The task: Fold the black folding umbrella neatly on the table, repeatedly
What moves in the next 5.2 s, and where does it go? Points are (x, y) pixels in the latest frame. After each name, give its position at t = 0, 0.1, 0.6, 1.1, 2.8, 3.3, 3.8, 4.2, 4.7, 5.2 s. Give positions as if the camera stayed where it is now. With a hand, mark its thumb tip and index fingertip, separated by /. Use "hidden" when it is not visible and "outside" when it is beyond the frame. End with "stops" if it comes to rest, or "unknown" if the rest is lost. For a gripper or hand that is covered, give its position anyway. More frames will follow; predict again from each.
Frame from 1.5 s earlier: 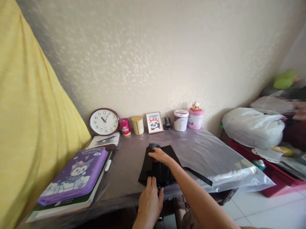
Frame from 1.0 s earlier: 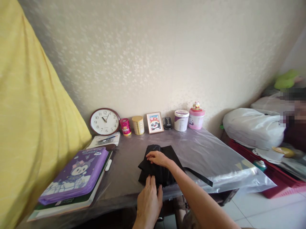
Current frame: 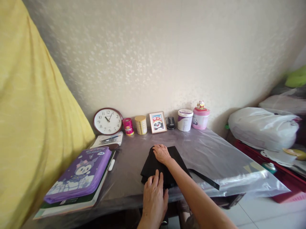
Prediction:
black folding umbrella: (161, 168) (160, 168) (163, 174) (162, 167) (160, 169) (162, 168) (161, 174) (156, 169) (160, 175) (159, 163)
left hand: (163, 188)/(163, 173) (163, 188)/(162, 173) (163, 187)/(162, 173) (162, 187)/(161, 173) (162, 190)/(160, 177) (161, 190)/(159, 171) (160, 189)/(156, 174) (160, 189)/(156, 174) (160, 188)/(156, 174) (153, 169)/(154, 166)
right hand: (154, 150)/(152, 150) (154, 149)/(152, 148) (151, 160)/(150, 163) (176, 148)/(175, 147) (153, 157)/(154, 154) (151, 157)/(152, 153) (151, 163)/(148, 164) (154, 154)/(151, 152) (148, 162)/(146, 163) (151, 186)/(147, 183)

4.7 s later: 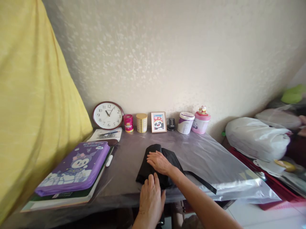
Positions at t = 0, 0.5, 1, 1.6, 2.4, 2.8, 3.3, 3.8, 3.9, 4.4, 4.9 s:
black folding umbrella: (160, 176) (160, 163) (161, 169) (160, 169) (161, 168) (160, 168) (159, 171) (162, 171) stops
left hand: (159, 188)/(156, 174) (154, 169)/(155, 165) (158, 172)/(158, 169) (160, 177)/(157, 168) (160, 180)/(157, 169) (159, 180)/(158, 169) (159, 179)/(158, 180) (162, 178)/(162, 181) (163, 181)/(164, 175) (161, 184)/(162, 172) (160, 183)/(162, 172)
right hand: (148, 161)/(145, 162) (150, 186)/(146, 183) (168, 156)/(164, 159) (178, 156)/(177, 153) (168, 152)/(168, 153) (158, 151)/(158, 150) (149, 156)/(151, 150) (149, 156)/(149, 152) (148, 158)/(147, 153) (155, 155)/(152, 157) (154, 153)/(151, 150)

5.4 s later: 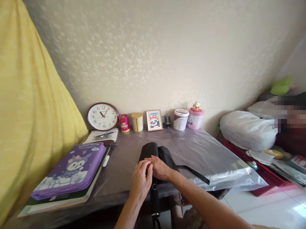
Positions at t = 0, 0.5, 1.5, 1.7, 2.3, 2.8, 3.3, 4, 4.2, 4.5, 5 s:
black folding umbrella: (154, 155) (155, 159) (155, 164) (155, 165) (155, 164) (155, 164) (155, 164) (156, 168) (157, 168) (156, 166) (155, 164)
left hand: (151, 166)/(152, 163) (150, 162)/(155, 162) (154, 171)/(153, 164) (154, 171)/(153, 164) (154, 171)/(153, 164) (154, 173)/(152, 165) (154, 174)/(151, 165) (153, 170)/(153, 171) (156, 173)/(158, 167) (154, 174)/(155, 167) (155, 175)/(155, 167)
right hand: (148, 169)/(143, 167) (147, 179)/(146, 181) (172, 153)/(170, 151) (172, 154)/(170, 153) (167, 151)/(168, 155) (168, 149)/(168, 152) (155, 147)/(154, 147) (145, 156)/(144, 152) (145, 158)/(142, 156) (151, 153)/(149, 155) (149, 148)/(148, 145)

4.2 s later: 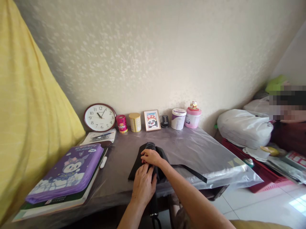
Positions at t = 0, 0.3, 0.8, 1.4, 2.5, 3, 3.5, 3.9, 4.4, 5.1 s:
left hand: (154, 173)/(155, 167) (152, 173)/(153, 167) (153, 174)/(153, 167) (152, 174)/(153, 168) (153, 175)/(153, 168) (152, 175)/(153, 167) (153, 175)/(153, 167) (153, 175)/(153, 168) (154, 176)/(153, 168) (153, 182)/(153, 168)
right hand: (142, 158)/(140, 156) (148, 153)/(147, 155) (147, 148)/(146, 145) (151, 151)/(148, 152) (164, 153)/(162, 156) (164, 151)/(162, 153) (160, 151)/(161, 154) (162, 152)/(162, 155) stops

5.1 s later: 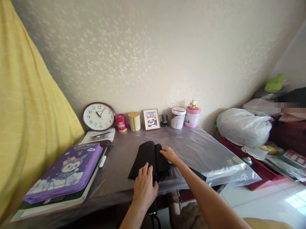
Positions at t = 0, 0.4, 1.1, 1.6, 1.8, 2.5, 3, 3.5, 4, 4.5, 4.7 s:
black folding umbrella: (152, 162) (152, 162) (151, 162) (150, 163) (149, 163) (148, 163) (148, 164) (148, 164) (147, 162) stops
left hand: (153, 181)/(152, 166) (152, 181)/(152, 167) (151, 181)/(151, 166) (149, 180)/(147, 166) (149, 180)/(146, 168) (149, 179)/(147, 169) (149, 180)/(145, 169) (149, 174)/(152, 174) (151, 177)/(153, 168) stops
right hand: (161, 151)/(162, 156) (161, 151)/(162, 156) (161, 150)/(161, 154) (151, 148)/(149, 148) (148, 149)/(148, 146) (148, 149)/(148, 143) (147, 150)/(147, 145) (147, 149)/(148, 145) (145, 148)/(145, 145) (145, 157)/(144, 159) (148, 154)/(144, 154)

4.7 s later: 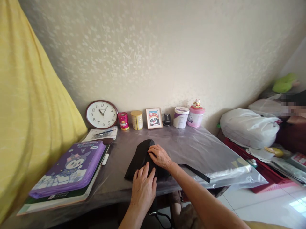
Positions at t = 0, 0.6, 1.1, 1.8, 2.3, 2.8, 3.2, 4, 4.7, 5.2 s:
black folding umbrella: (148, 160) (150, 163) (151, 163) (150, 163) (148, 164) (147, 164) (148, 165) (148, 165) (145, 168) (146, 168)
left hand: (153, 177)/(155, 169) (152, 177)/(153, 168) (149, 181)/(148, 169) (148, 185)/(141, 172) (148, 182)/(135, 173) (148, 182)/(135, 172) (147, 185)/(136, 174) (147, 185)/(136, 174) (144, 185)/(135, 172) (145, 184)/(146, 171)
right hand: (150, 153)/(147, 153) (151, 148)/(153, 147) (152, 146)/(153, 151) (165, 155)/(164, 154) (166, 151)/(164, 147) (155, 171)/(152, 163) (165, 157)/(163, 158) (159, 153)/(158, 150) (140, 157)/(142, 150) (138, 160)/(135, 158)

